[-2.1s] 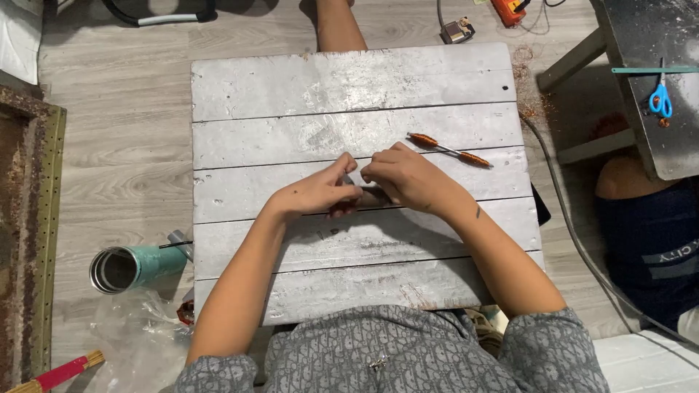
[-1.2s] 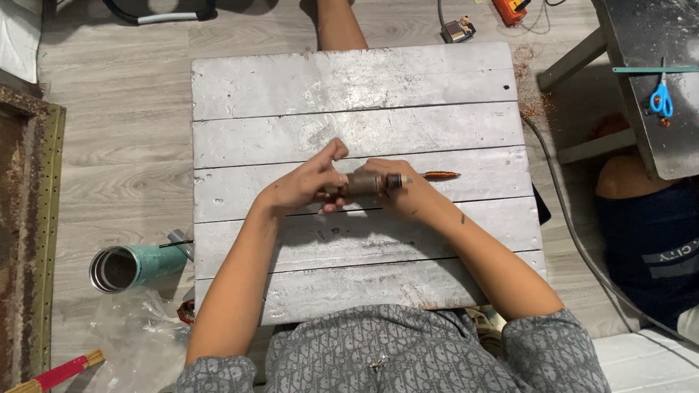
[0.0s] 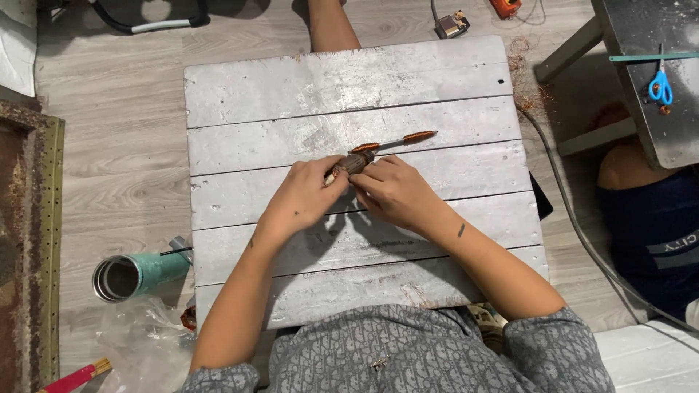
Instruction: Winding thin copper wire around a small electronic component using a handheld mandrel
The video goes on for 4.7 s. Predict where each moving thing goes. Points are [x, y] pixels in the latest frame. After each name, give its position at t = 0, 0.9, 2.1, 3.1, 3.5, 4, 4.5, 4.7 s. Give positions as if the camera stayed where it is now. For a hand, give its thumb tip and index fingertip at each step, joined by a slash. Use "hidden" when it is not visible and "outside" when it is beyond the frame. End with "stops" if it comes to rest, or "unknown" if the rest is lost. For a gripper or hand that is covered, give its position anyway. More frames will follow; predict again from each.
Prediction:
brown cylindrical motor armature: [349, 165] [345, 143] [231, 99] [167, 100] [144, 103] [107, 109] [81, 115] [80, 114]
pen-like mandrel wound with copper wire: [392, 143] [392, 143] [412, 128] [446, 122] [456, 117] [462, 119] [473, 104] [481, 99]
left hand: [351, 171]/[346, 171] [354, 152]/[347, 136] [230, 102]/[246, 111] [159, 104]/[183, 118] [138, 105]/[162, 120] [101, 113]/[124, 126] [78, 120]/[99, 118] [77, 120]/[97, 116]
right hand: [355, 185]/[353, 181] [365, 169]/[358, 168] [415, 121]/[400, 114] [430, 110]/[434, 113] [442, 107]/[456, 89] [446, 117]/[461, 91] [465, 100]/[468, 90] [485, 92]/[482, 82]

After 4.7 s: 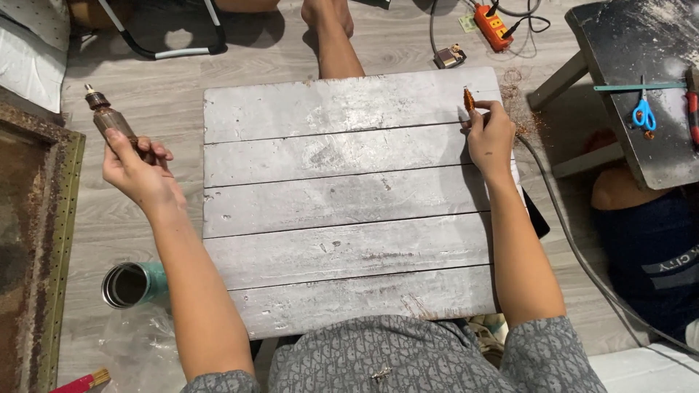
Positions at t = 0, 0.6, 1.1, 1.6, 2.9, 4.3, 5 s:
brown cylindrical motor armature: [114, 126] [155, 111] [298, 133] [333, 147] [349, 184] [362, 221] [350, 184]
pen-like mandrel wound with copper wire: [474, 120] [459, 122] [446, 140] stops
left hand: [111, 131]/[128, 128] [150, 111]/[172, 127] [300, 141]/[305, 129] [329, 153]/[342, 144] [336, 184]/[328, 173] [349, 216]/[344, 203] [340, 188]/[330, 178]
right hand: [478, 115]/[475, 106] [457, 124]/[461, 112] [395, 176]/[405, 171] [350, 180]/[347, 194] [354, 205]/[354, 217] [368, 191]/[351, 194] [361, 197]/[362, 200]

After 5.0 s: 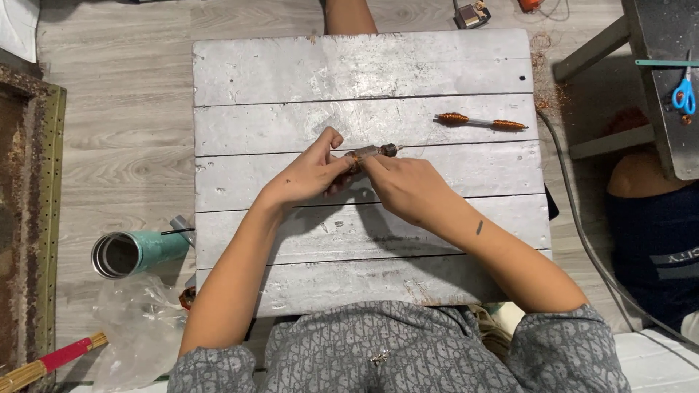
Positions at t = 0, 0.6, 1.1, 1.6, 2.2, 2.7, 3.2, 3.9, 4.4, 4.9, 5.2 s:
brown cylindrical motor armature: [363, 156] [359, 140] [374, 192] [365, 150] [369, 129] [336, 111] [261, 78] [156, 82] [92, 98] [58, 103] [138, 71]
pen-like mandrel wound with copper wire: [481, 123] [481, 123] [481, 123] [481, 123] [481, 123] [444, 137] [470, 117] [513, 88] [524, 86] [517, 90] [502, 96]
left hand: [352, 160]/[340, 148] [347, 145]/[336, 140] [363, 188]/[356, 178] [354, 153]/[345, 147] [368, 139]/[369, 144] [336, 114]/[337, 131] [255, 82]/[267, 103] [144, 80]/[167, 81] [90, 100]/[108, 100] [59, 107]/[78, 103] [139, 77]/[151, 81]
right hand: [374, 171]/[375, 174] [369, 169]/[363, 178] [381, 156]/[372, 164] [370, 164]/[370, 165] [384, 158]/[380, 149] [437, 139]/[433, 135] [451, 122]/[458, 106] [513, 81]/[517, 72] [523, 84]/[529, 71] [517, 88]/[524, 75] [503, 101]/[505, 92]

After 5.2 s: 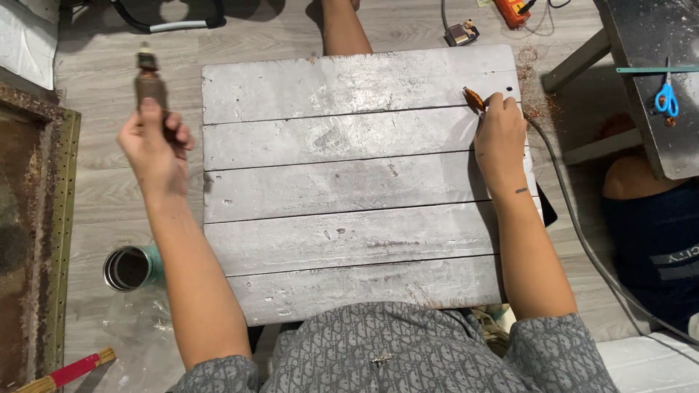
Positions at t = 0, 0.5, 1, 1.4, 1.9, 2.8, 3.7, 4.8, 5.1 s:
brown cylindrical motor armature: [151, 94] [267, 113] [354, 166] [371, 199] [338, 149] [340, 160] [349, 188] [347, 188] [341, 159]
left hand: [152, 99]/[162, 102] [267, 120]/[276, 125] [337, 162]/[346, 136] [359, 195]/[352, 180] [328, 151]/[318, 142] [326, 159]/[314, 148] [335, 184]/[336, 164] [345, 182]/[337, 167] [330, 155]/[325, 144]
right hand: [489, 119]/[490, 110] [328, 143]/[312, 115] [360, 185]/[360, 211] [373, 171]/[373, 178] [355, 187]/[357, 193] [352, 206]/[350, 212] [364, 192]/[348, 184] [358, 178]/[363, 184] [352, 186]/[358, 197]

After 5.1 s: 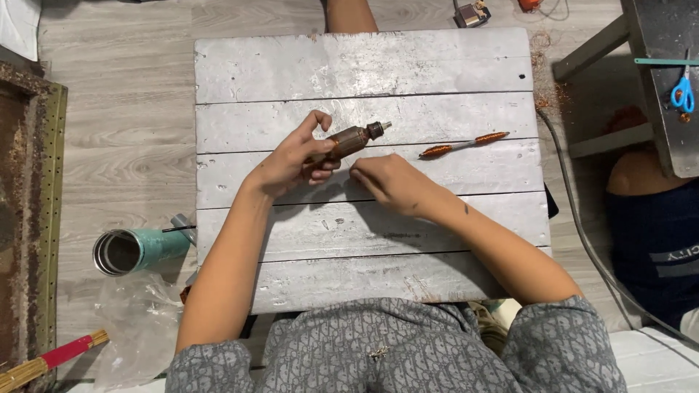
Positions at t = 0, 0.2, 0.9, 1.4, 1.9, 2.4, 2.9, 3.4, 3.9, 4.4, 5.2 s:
brown cylindrical motor armature: [345, 143] [352, 182] [345, 146] [354, 165] [347, 144] [343, 129] [345, 129] [361, 131] [337, 115] [322, 108] [348, 180]
left hand: [334, 139]/[328, 126] [337, 175]/[341, 156] [332, 144]/[336, 131] [343, 166]/[339, 159] [335, 149]/[348, 138] [343, 154]/[346, 141] [346, 145]/[341, 134] [357, 146]/[360, 127] [349, 132]/[341, 106] [330, 122]/[322, 99] [351, 190]/[339, 173]
right hand: [356, 172]/[362, 183] [361, 166]/[363, 171] [364, 160]/[372, 174] [368, 154]/[372, 162] [364, 150]/[364, 155] [364, 146]/[362, 152] [360, 144]/[366, 148] [361, 144]/[356, 133] [361, 136]/[354, 122] [362, 134]/[360, 141] [366, 150]/[365, 153]

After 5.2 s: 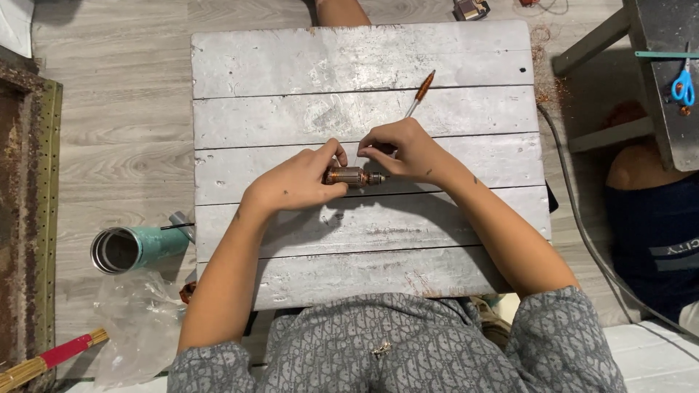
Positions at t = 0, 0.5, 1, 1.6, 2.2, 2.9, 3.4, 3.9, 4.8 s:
brown cylindrical motor armature: [346, 177] [341, 136] [325, 121] [263, 91] [182, 77] [115, 91] [151, 75] [303, 114] [357, 194]
pen-like mandrel wound with copper wire: [412, 109] [412, 109] [412, 109] [423, 103] [531, 79] [576, 83] [526, 89] [499, 119] [499, 119]
left hand: [349, 187]/[337, 170] [339, 150]/[328, 135] [344, 127]/[337, 121] [272, 80]/[280, 104] [172, 66]/[195, 76] [112, 76]/[134, 94] [158, 63]/[175, 72] [323, 117]/[322, 109] [352, 192]/[341, 173]
right hand: [365, 147]/[363, 150] [357, 153]/[352, 149] [385, 128]/[366, 117] [429, 106]/[423, 100] [530, 81]/[534, 55] [578, 83]/[582, 76] [529, 91]/[531, 86] [412, 132]/[408, 101] [373, 146]/[378, 154]

